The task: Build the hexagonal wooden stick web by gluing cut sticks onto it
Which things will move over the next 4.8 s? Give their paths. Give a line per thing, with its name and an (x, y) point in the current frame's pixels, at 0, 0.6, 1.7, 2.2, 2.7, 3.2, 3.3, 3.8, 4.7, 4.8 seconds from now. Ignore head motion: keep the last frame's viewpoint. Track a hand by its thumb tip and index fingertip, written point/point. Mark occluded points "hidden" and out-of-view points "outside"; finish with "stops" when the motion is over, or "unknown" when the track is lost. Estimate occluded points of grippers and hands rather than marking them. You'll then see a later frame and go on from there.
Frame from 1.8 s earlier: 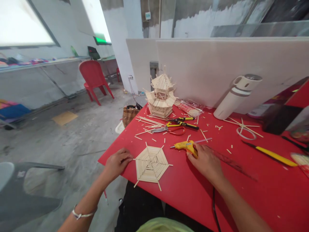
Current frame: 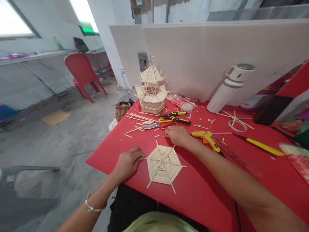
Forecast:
thin wooden stick: (132, 130) (132, 130) (154, 147) (152, 145) (145, 144) (144, 149) (145, 149) (147, 147) (146, 144) (145, 147)
left hand: (142, 156)/(143, 160) (139, 141)/(140, 144) (149, 151)/(151, 154) (147, 149)/(149, 150) (140, 151)/(141, 144) (144, 156)/(143, 159) (144, 156)/(144, 160) (147, 152)/(145, 156) (147, 151)/(144, 158) (146, 155)/(142, 162)
right hand: (166, 135)/(167, 135) (176, 143)/(175, 145) (184, 165)/(181, 164) (184, 166)/(181, 165) (191, 159)/(188, 157) (211, 149)/(213, 142) (208, 147)/(210, 140) (207, 142)/(207, 141) (189, 127)/(185, 116) (185, 124)/(178, 112)

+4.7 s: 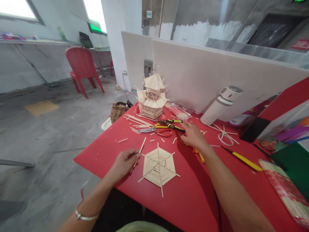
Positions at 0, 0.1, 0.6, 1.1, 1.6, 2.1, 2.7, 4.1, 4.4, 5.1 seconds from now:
black and yellow cutting pliers: (169, 124) (169, 124) (171, 124) (191, 136) (187, 152) (186, 152) (185, 152) (183, 152) (162, 136) (134, 138)
thin wooden stick: (142, 147) (141, 150) (140, 154) (147, 148) (150, 149) (151, 150) (151, 150) (147, 146) (142, 146) (128, 146)
left hand: (143, 153)/(138, 160) (141, 158)/(137, 164) (140, 162)/(137, 168) (140, 153)/(143, 155) (141, 153)/(143, 156) (142, 154)/(145, 155) (143, 155)/(146, 156) (140, 151)/(142, 152) unknown
right hand: (184, 135)/(181, 125) (181, 132)/(175, 120) (176, 131)/(175, 122) (187, 151)/(183, 142) (186, 169)/(178, 156) (185, 170)/(177, 156) (184, 169)/(177, 156) (182, 169)/(178, 162) (164, 151)/(165, 144) (156, 130)/(156, 125)

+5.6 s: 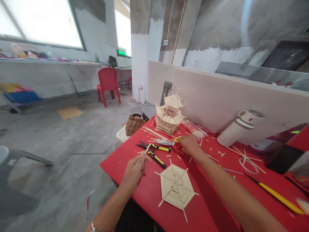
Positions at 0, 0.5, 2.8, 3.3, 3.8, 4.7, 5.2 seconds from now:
scissors with red and yellow handles: (174, 143) (188, 165) (133, 182) (131, 184) (133, 183) (128, 179) (129, 173)
thin wooden stick: (147, 150) (154, 154) hidden (116, 172) (119, 169) (115, 168) (113, 164)
left hand: (147, 154)/(148, 163) (155, 158)/(156, 151) unknown
right hand: (183, 146)/(179, 142) (180, 169)/(186, 168) (123, 196)/(134, 188) (119, 201)/(131, 192) (123, 196)/(136, 190) (119, 193)/(129, 186) (121, 184)/(134, 184)

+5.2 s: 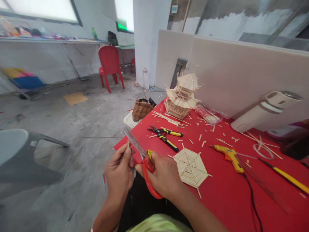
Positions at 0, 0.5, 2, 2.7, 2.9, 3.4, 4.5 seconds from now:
scissors with red and yellow handles: (144, 155) (205, 128) (199, 125) stops
thin wooden stick: (128, 146) (170, 148) (181, 147) (181, 147) stops
left hand: (132, 149)/(130, 145) (170, 148)/(173, 148) (178, 148)/(180, 151) (179, 148)/(181, 150) (180, 147)/(181, 150) (181, 148)/(183, 151) (173, 152)/(173, 155)
right hand: (138, 165)/(150, 165) (203, 131)/(209, 135) (187, 142)/(184, 143) (189, 145)/(184, 146) stops

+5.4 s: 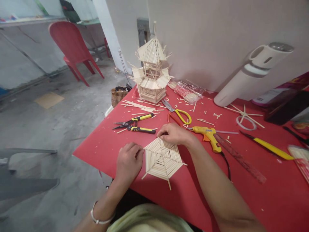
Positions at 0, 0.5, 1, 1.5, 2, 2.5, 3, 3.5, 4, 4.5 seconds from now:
thin wooden stick: (151, 143) (151, 143) (151, 143) (151, 143) (151, 143) (151, 143) (151, 143) (144, 141) (137, 126) (112, 126)
left hand: (141, 149)/(143, 153) (141, 148)/(143, 153) (141, 149)/(143, 153) (141, 148)/(143, 153) (141, 149)/(142, 153) (140, 149)/(142, 153) (140, 148)/(142, 153) (132, 147)/(134, 152) (129, 135)/(129, 137) (106, 137)/(109, 140)
right hand: (164, 138)/(157, 140) (167, 138)/(156, 136) (167, 138)/(158, 140) (167, 138)/(158, 140) (167, 138)/(158, 140) (166, 138)/(158, 140) (166, 138)/(158, 140) (161, 125)/(154, 124) (170, 119)/(171, 112) (140, 138)/(136, 120)

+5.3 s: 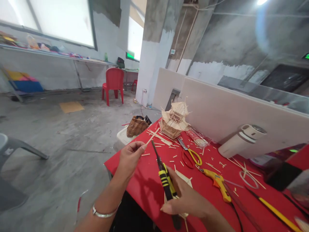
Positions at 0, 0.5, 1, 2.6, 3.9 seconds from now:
black and yellow cutting pliers: (165, 177) (159, 170) (159, 169) (169, 172) (176, 179)
thin wooden stick: (153, 136) (158, 142) (160, 147) (174, 148) (174, 149)
left hand: (147, 146)/(145, 147) (152, 152)/(149, 150) (153, 154)/(152, 156) (167, 157)/(158, 166) (167, 153)/(164, 159)
right hand: (166, 208)/(157, 171) (161, 201)/(163, 163) (161, 198)/(163, 162) (174, 197)/(170, 177) (186, 202)/(170, 184)

